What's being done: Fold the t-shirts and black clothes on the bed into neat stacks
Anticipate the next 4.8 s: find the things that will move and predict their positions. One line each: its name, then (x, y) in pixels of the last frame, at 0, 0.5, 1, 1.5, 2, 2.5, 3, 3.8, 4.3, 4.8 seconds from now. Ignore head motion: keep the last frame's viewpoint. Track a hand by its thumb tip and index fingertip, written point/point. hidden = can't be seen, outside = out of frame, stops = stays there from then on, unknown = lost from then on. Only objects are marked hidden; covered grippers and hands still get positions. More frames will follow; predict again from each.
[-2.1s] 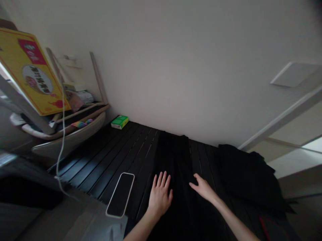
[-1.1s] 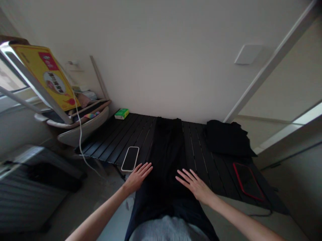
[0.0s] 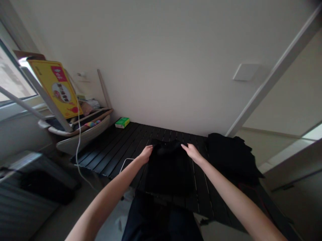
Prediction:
plain black t-shirt: (170, 167) (166, 162) (171, 163) (222, 140) (233, 150) (233, 150) (233, 149) hidden hidden hidden
stack of black clothes: (232, 159) (232, 159) (232, 159) (232, 159) (232, 159) (232, 159) (236, 156) (208, 143) (193, 128) (184, 154)
folded white and light grey clothes: hidden hidden hidden hidden hidden hidden (211, 147) (172, 160) (176, 161) (160, 153)
left hand: (156, 148)/(159, 147) (160, 161)/(158, 153) (166, 163)/(168, 153) (216, 145)/(220, 132) (188, 161)/(187, 152) (156, 159)/(155, 153) (155, 159)/(154, 153) (165, 157)/(161, 151) (167, 157)/(159, 151) (165, 158)/(164, 155)
right hand: (181, 144)/(180, 145) (172, 160)/(175, 153) (183, 160)/(178, 153) (236, 136)/(232, 131) (216, 157)/(219, 152) (210, 154)/(219, 146) (217, 144)/(221, 136) (216, 133)/(215, 128) (195, 140)/(194, 133) (171, 166)/(174, 153)

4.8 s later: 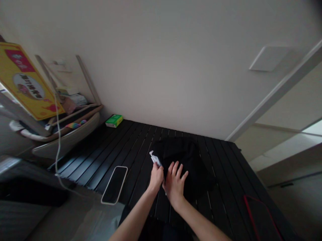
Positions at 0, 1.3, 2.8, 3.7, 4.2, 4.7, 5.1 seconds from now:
stack of black clothes: (184, 164) (107, 134) (109, 155) stops
folded white and light grey clothes: (155, 159) (87, 117) (92, 140) (98, 142) stops
black t-shirt with small white logo: hidden hidden hidden (140, 137) (159, 154) (168, 160) (176, 165)
left hand: (161, 167)/(160, 163) (96, 118)/(95, 118) (114, 137)/(115, 136) (147, 135)/(148, 136) (131, 157)/(132, 146) (118, 151)/(117, 143) (155, 162)/(158, 157)
right hand: (167, 179)/(171, 163) (109, 131)/(105, 127) (170, 174)/(168, 174) (163, 174)/(170, 160) unknown

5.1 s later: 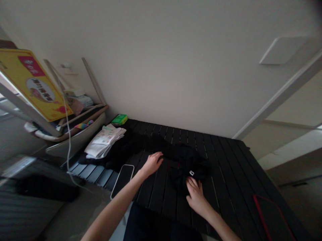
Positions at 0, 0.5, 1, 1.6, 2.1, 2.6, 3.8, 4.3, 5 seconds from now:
black t-shirt with small white logo: (182, 163) (178, 169) (166, 178) (174, 191) (175, 191) (177, 144) (178, 144) (177, 145) (178, 173)
left hand: (162, 160)/(164, 155) (162, 187)/(167, 182) (149, 171)/(153, 164) (140, 159)/(144, 150) (145, 171)/(149, 160) (148, 130)/(152, 123) (147, 149)/(150, 148) (165, 162)/(169, 156) (142, 162)/(148, 160)
right hand: (191, 197)/(183, 180) (202, 186)/(195, 168) (185, 192)/(180, 189) (207, 162)/(208, 164) (204, 172)/(203, 167) (207, 133)/(208, 125) (194, 152)/(192, 143) (182, 162)/(175, 158) (215, 164)/(209, 160)

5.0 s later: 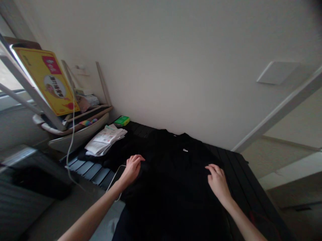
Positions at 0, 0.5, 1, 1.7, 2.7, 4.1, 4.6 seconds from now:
black t-shirt with small white logo: (174, 179) (175, 181) (175, 181) (175, 181) (174, 177) (173, 174) (171, 172)
left hand: (139, 162)/(146, 162) (140, 191)/(145, 174) (151, 179)/(154, 168) (176, 194)/(177, 180) (141, 135)/(140, 133) (159, 148)/(157, 143) (144, 141)/(143, 141)
right hand: (211, 174)/(206, 169) (190, 206)/(194, 190) (194, 194)/(201, 184) (205, 172)/(212, 166) (207, 173)/(213, 167) (179, 161)/(183, 154) (178, 161)/(183, 154)

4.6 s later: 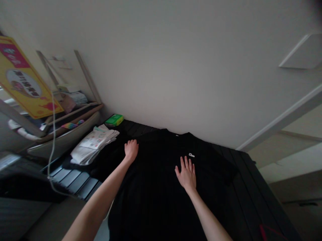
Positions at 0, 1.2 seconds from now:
black t-shirt with small white logo: (169, 181) (185, 184)
left hand: (137, 144)/(136, 144) (160, 179)/(160, 167)

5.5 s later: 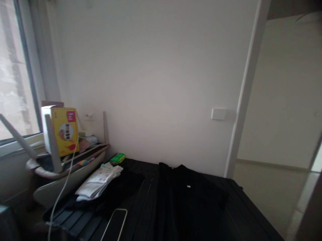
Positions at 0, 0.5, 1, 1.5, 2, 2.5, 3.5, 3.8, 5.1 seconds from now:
black t-shirt with small white logo: hidden hidden (190, 225) (192, 214) (189, 209) (176, 211) (176, 230) (174, 229) (178, 212)

